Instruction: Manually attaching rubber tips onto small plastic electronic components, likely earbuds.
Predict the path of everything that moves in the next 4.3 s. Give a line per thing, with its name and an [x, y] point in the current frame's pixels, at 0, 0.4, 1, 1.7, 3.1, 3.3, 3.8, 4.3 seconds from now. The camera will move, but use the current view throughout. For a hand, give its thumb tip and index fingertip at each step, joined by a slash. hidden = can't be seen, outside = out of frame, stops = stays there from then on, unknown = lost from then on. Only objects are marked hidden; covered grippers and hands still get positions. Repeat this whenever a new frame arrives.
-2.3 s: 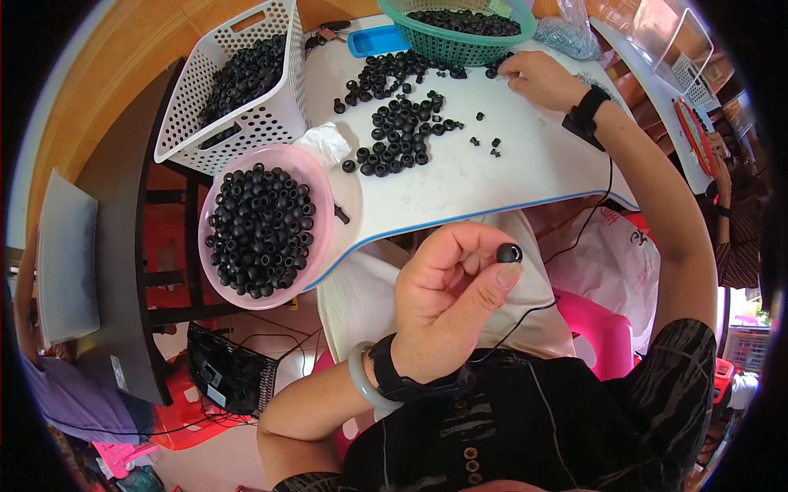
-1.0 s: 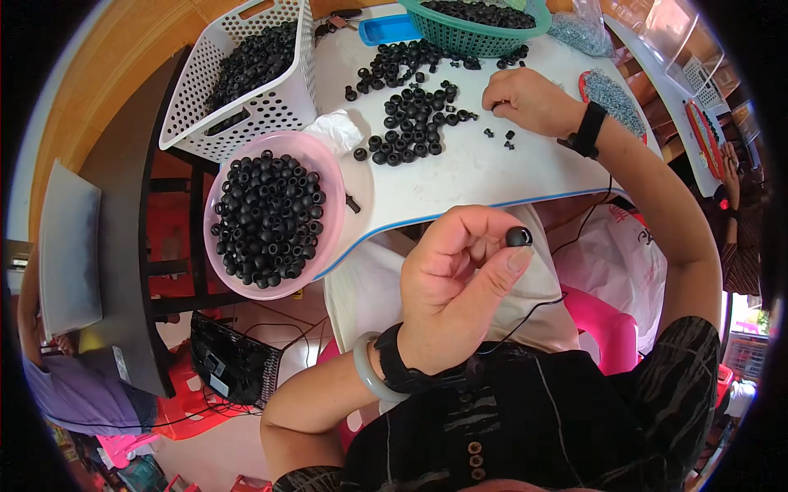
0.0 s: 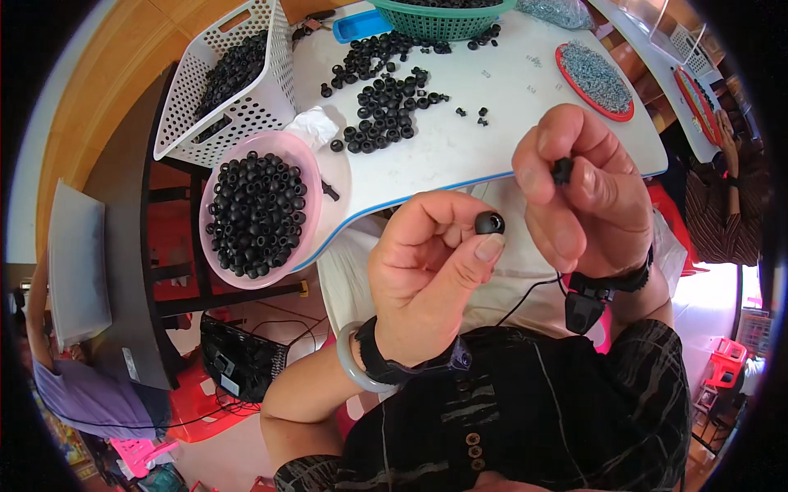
black round plastic shell: [489, 223] [499, 233] [498, 239] [492, 239] [486, 247] [483, 244] [475, 235] [466, 219]
small black plastic plunger: [561, 171] [566, 207] [530, 241] [519, 238] [508, 241] [504, 239] [494, 232] [483, 218]
left hand: [490, 255]/[481, 222] [493, 268]/[484, 237] [497, 275]/[487, 233] [492, 267]/[482, 238] [489, 267]/[481, 244] [482, 262]/[476, 248] [476, 255]/[471, 236] [467, 241]/[467, 227]
right hand: [584, 172]/[540, 148] [592, 222]/[560, 184] [525, 296]/[529, 239] [507, 274]/[507, 237] [505, 242]/[488, 225] [500, 242]/[489, 225] [485, 227]/[492, 222] [478, 212]/[483, 207]

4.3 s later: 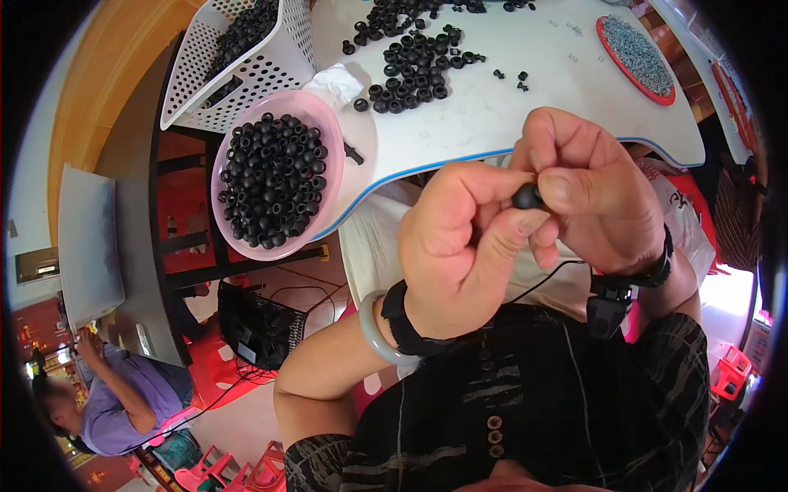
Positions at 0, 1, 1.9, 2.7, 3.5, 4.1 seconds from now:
black round plastic shell: [527, 197] [624, 248] hidden hidden [630, 183] [630, 181]
small black plastic plunger: [539, 194] [633, 235] hidden hidden [631, 178] [632, 176]
left hand: [528, 225]/[528, 207] [601, 284]/[585, 261] [602, 290]/[583, 269] [551, 216]/[543, 195] [629, 193]/[627, 188] [624, 195]/[625, 193]
right hand: [544, 190]/[544, 182] [650, 213]/[622, 242] [714, 316]/[698, 285] [696, 286]/[683, 253] [647, 231]/[646, 232] [647, 218]/[646, 211]

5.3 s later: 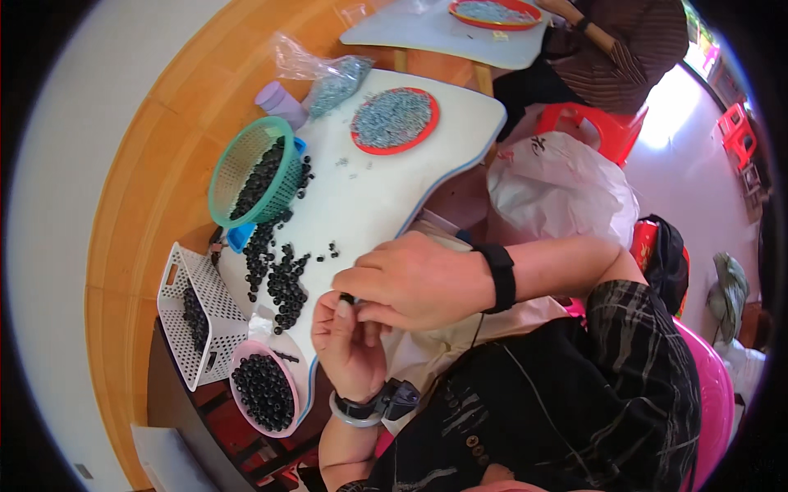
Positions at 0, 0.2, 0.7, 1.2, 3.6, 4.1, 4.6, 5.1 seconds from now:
black round plastic shell: [347, 299] [341, 283] [345, 297] [326, 300] hidden hidden hidden hidden
left hand: [332, 318]/[343, 314] [334, 300]/[346, 299] [342, 312]/[349, 315] [335, 313]/[336, 313] [72, 315]/[74, 272] [62, 354]/[58, 320] [33, 343]/[32, 313] outside
right hand: [367, 329]/[350, 307] [357, 306]/[339, 282] [360, 314]/[355, 299] [342, 314]/[319, 300] [72, 407]/[88, 407] unknown

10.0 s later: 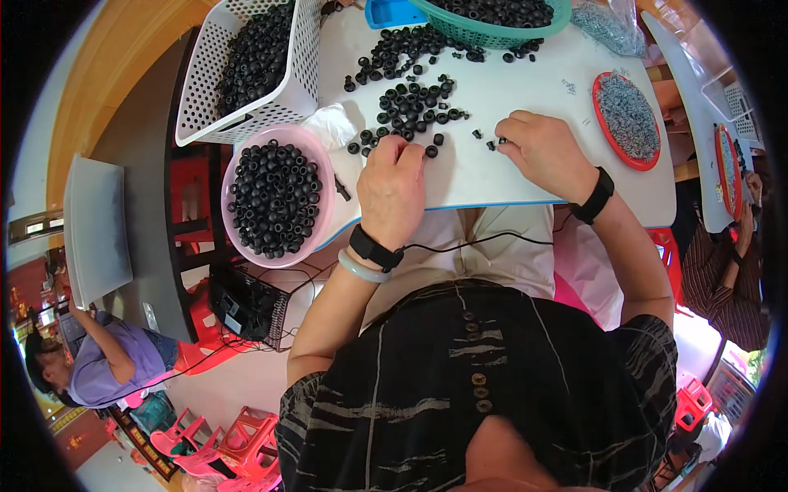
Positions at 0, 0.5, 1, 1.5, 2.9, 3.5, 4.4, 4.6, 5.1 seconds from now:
black round plastic shell: [431, 151] [424, 154] [446, 220] [452, 230] [439, 237] [449, 241] [461, 242] [464, 240] [484, 229]
left hand: [416, 178]/[416, 165] [419, 178]/[414, 160] [413, 236]/[432, 179] [434, 244]/[428, 186] [435, 258]/[434, 228] [449, 271]/[428, 212] [450, 258]/[450, 231] [453, 263]/[450, 237] [467, 248]/[471, 234]
right hand: [505, 160]/[505, 150] [511, 153]/[507, 144] [470, 248]/[474, 203] [457, 258]/[448, 219] [452, 252]/[450, 234] [452, 257]/[446, 235] [470, 245]/[453, 243] [480, 241]/[478, 238] [496, 241]/[501, 237]

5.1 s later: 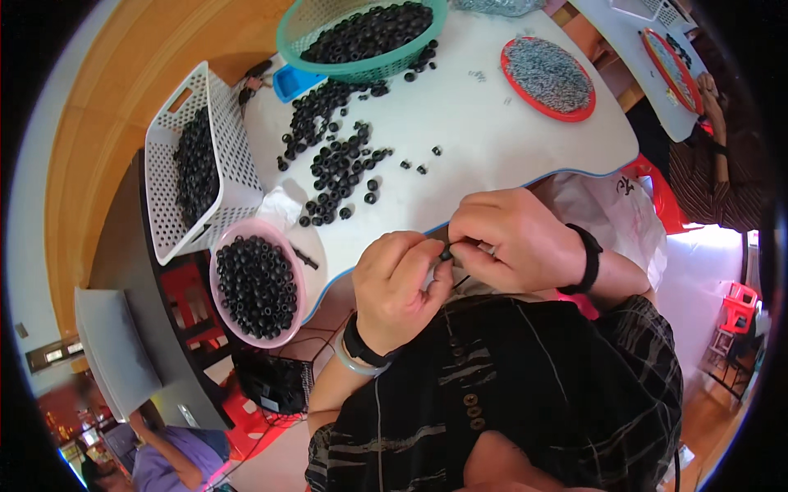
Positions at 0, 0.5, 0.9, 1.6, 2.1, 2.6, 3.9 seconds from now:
black round plastic shell: [446, 253] [450, 243] [448, 233] [470, 214] [484, 204] [456, 211] [450, 193]
left hand: [439, 276]/[435, 263] [443, 266]/[438, 250] [446, 257]/[443, 244] [461, 236]/[463, 222] [473, 224]/[472, 214] [450, 233]/[447, 219] [442, 222]/[439, 213]
right hand: [465, 260]/[467, 254] [464, 255]/[464, 252] [462, 240]/[464, 237] [478, 218]/[482, 228] [496, 207]/[498, 206] [462, 215]/[470, 220] [482, 139]/[486, 134]

